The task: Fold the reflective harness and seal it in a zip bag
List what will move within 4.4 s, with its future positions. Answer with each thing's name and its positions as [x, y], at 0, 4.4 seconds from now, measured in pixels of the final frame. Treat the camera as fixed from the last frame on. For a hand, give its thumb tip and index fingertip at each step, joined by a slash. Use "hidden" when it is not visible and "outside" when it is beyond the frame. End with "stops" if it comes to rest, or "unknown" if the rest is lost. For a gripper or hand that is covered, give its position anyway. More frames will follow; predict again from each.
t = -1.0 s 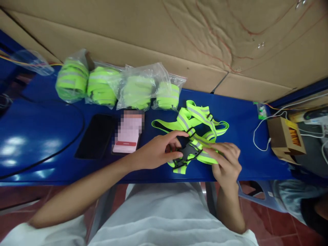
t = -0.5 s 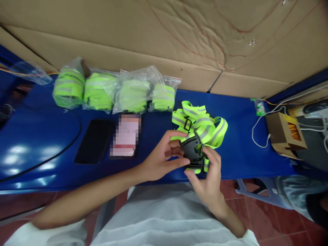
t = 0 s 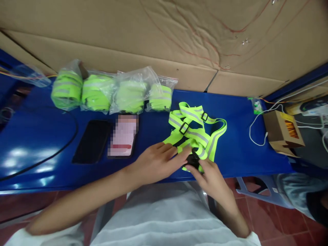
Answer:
neon green reflective harness: [196, 135] [183, 125]
right hand: [188, 166]/[189, 163] [285, 122]/[310, 94]

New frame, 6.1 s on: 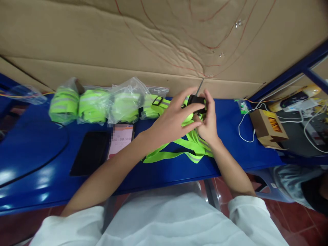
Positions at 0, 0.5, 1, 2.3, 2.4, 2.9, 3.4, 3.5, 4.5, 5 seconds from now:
neon green reflective harness: [186, 135] [188, 124] [187, 127] [183, 114] [182, 121] [178, 123] [177, 122] [176, 121] [181, 121] [179, 124]
left hand: [196, 118]/[201, 107] [191, 110]/[189, 106] [194, 104]/[191, 116] [194, 124]/[197, 114] [193, 115]/[197, 106] [192, 110]/[192, 100] [195, 109]/[194, 92] [193, 105]/[191, 89] [197, 120]/[194, 108] [189, 132]/[190, 126]
right hand: [193, 115]/[203, 91] [198, 118]/[209, 85] [199, 105]/[194, 109] unknown

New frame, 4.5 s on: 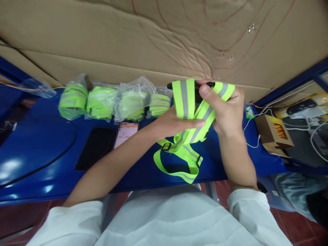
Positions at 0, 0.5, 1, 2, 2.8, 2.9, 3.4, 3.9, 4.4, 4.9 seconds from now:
neon green reflective harness: [190, 123] [187, 125] [185, 129] [177, 127] [199, 114] [199, 113] [191, 116] [184, 112] [198, 102] [207, 93]
left hand: [206, 123]/[203, 110] [198, 134]/[197, 128] [202, 131]/[203, 121] [194, 124]/[190, 114] [209, 137]/[213, 130] [210, 140]/[215, 129] [198, 129]/[198, 132] [196, 127]/[195, 122] [192, 107]/[188, 117] [197, 103]/[189, 116]
right hand: [200, 88]/[197, 85] [196, 99]/[193, 91] [184, 111]/[190, 113] [180, 121]/[176, 96] [209, 85]/[205, 95] [209, 83]/[202, 95] [200, 87]/[194, 97] [185, 106]/[190, 102] [209, 83]/[209, 86] [211, 83]/[216, 85]

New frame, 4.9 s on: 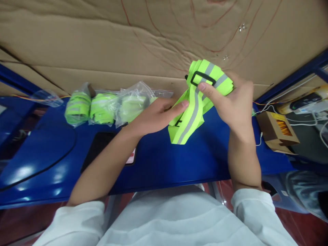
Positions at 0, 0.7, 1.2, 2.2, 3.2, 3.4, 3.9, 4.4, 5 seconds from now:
neon green reflective harness: [200, 94] [193, 113] [181, 115] [192, 102] [187, 102] [189, 110] [191, 104] [194, 108] [185, 101]
left hand: [190, 104]/[185, 117] [201, 131]/[197, 121] [193, 127]/[187, 116] [189, 116]/[188, 106] [199, 124]/[195, 108] [202, 130]/[200, 116] [200, 133]/[197, 124] [190, 135]/[189, 132] [191, 120]/[191, 93]
right hand: [202, 84]/[208, 86] [198, 84]/[187, 87] [175, 121]/[172, 90] [189, 97]/[194, 76] [178, 100]/[184, 79] [178, 103]/[179, 90] [184, 96]/[187, 81] unknown

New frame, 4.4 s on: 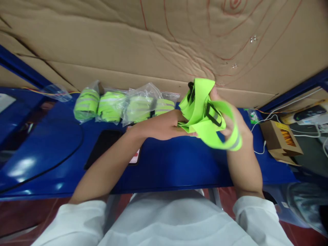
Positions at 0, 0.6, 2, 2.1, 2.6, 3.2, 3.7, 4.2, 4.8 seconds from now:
neon green reflective harness: [204, 112] [196, 105] [210, 102] [208, 101] [217, 94] [206, 94] [199, 100] [195, 101] [186, 105]
left hand: [198, 138]/[197, 136] [201, 124]/[201, 98] [197, 127]/[198, 118] [195, 117]/[193, 112] [197, 118]/[197, 106] [202, 122]/[194, 81] [209, 134]/[205, 128] [193, 133]/[188, 126] [196, 130]/[188, 125]

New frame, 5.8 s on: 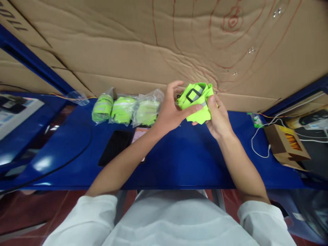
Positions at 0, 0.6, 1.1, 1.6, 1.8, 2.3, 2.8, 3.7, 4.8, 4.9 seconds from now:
neon green reflective harness: [196, 101] [205, 120] [214, 121] [207, 125] [205, 125] [199, 129] [202, 132] [199, 145] [190, 153] [187, 151]
clear plastic zip bag: [149, 103] [159, 103] [189, 117] [185, 123] [185, 122] [183, 126] [183, 130] [183, 151] [189, 153] [187, 151]
left hand: [202, 108]/[185, 87] [166, 113]/[161, 83] [190, 131]/[203, 101] [190, 134]/[206, 108] [191, 133]/[204, 110] [191, 136]/[204, 112] [192, 138]/[208, 114] [205, 151]/[214, 122] [196, 165]/[196, 134] [193, 161]/[193, 134]
right hand: [207, 97]/[199, 96] [205, 124]/[206, 114] [213, 122]/[212, 112] [208, 123]/[204, 113] [208, 122]/[205, 115] [199, 133]/[198, 120] [204, 128]/[204, 124] [202, 142]/[199, 136] [190, 154]/[196, 143] [191, 152]/[197, 142]

